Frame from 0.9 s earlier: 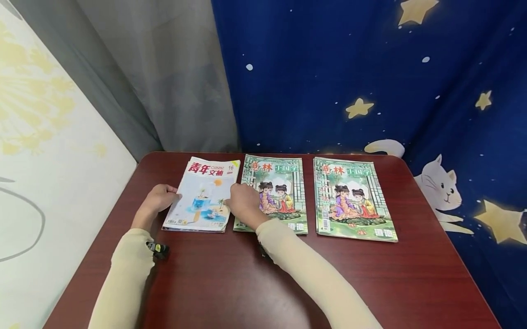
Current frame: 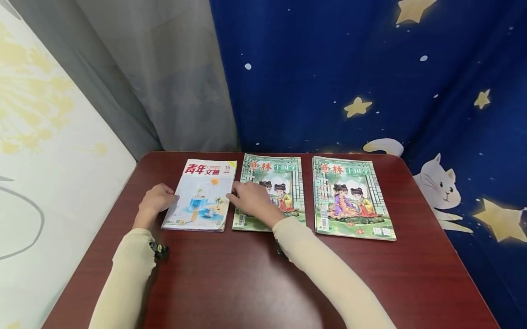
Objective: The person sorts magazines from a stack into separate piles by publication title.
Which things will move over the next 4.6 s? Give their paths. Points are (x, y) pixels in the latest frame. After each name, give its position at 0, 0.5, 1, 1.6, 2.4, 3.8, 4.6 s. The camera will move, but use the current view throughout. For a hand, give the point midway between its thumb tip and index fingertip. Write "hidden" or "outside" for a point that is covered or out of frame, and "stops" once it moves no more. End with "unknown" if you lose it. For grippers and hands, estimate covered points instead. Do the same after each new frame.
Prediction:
green illustrated magazine: (271, 192) (271, 192) (271, 192) (271, 192) (270, 194) (273, 194) (320, 191)
left hand: (167, 197) (172, 187) (212, 173) (233, 186) (239, 191) (242, 183) (284, 179)
right hand: (226, 196) (259, 186) (286, 180) (294, 194) (293, 200) (299, 196) (346, 196)

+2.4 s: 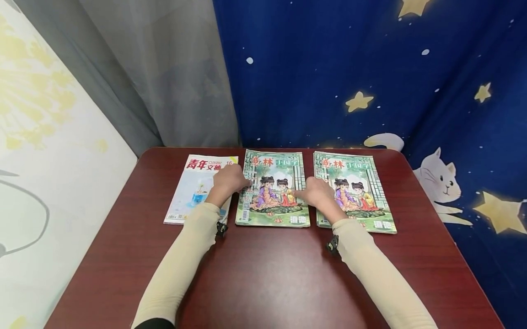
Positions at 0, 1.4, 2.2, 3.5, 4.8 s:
green illustrated magazine: (273, 188) (277, 189) (324, 186) (351, 191) (351, 190)
left hand: (241, 186) (244, 178) (286, 174) (316, 184) (292, 174)
right hand: (294, 195) (301, 191) (348, 191) (377, 193) (376, 185)

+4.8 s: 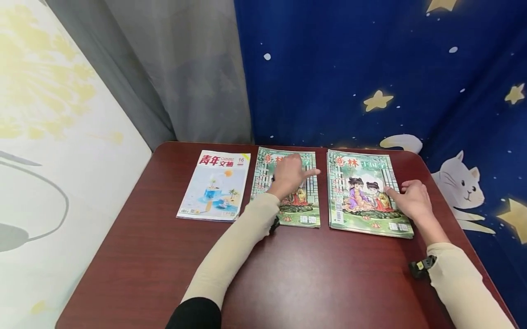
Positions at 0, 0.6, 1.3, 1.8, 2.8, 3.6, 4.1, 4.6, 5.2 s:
green illustrated magazine: (286, 186) (286, 186) (286, 186) (286, 186) (286, 185) (290, 172) (318, 174) (346, 183) (369, 200)
left hand: (306, 173) (261, 171) (245, 182) (249, 189) (251, 179) (251, 170) (278, 173) (304, 179) (328, 194)
right hand: (392, 188) (355, 176) (316, 181) (308, 195) (308, 194) (317, 173) (348, 172) (375, 181) (397, 198)

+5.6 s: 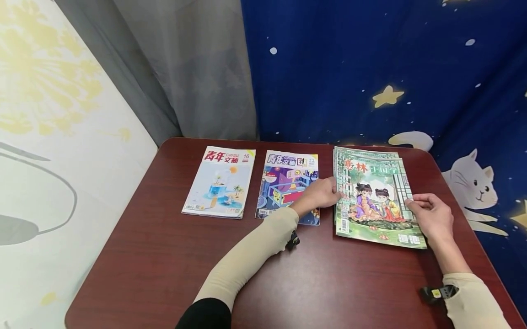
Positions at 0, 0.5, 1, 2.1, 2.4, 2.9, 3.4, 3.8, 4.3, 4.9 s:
purple illustrated magazine: (290, 186) (290, 186) (290, 186) (290, 186) (290, 186) (290, 186) (284, 186) (283, 187) (277, 180) (242, 192)
left hand: (335, 195) (336, 194) (337, 193) (269, 170) (260, 179) (261, 182) (260, 177) (261, 181) (252, 176) (218, 183)
right hand: (406, 200) (407, 200) (408, 202) (348, 181) (321, 187) (307, 203) (307, 204) (306, 203) (305, 184) (272, 191)

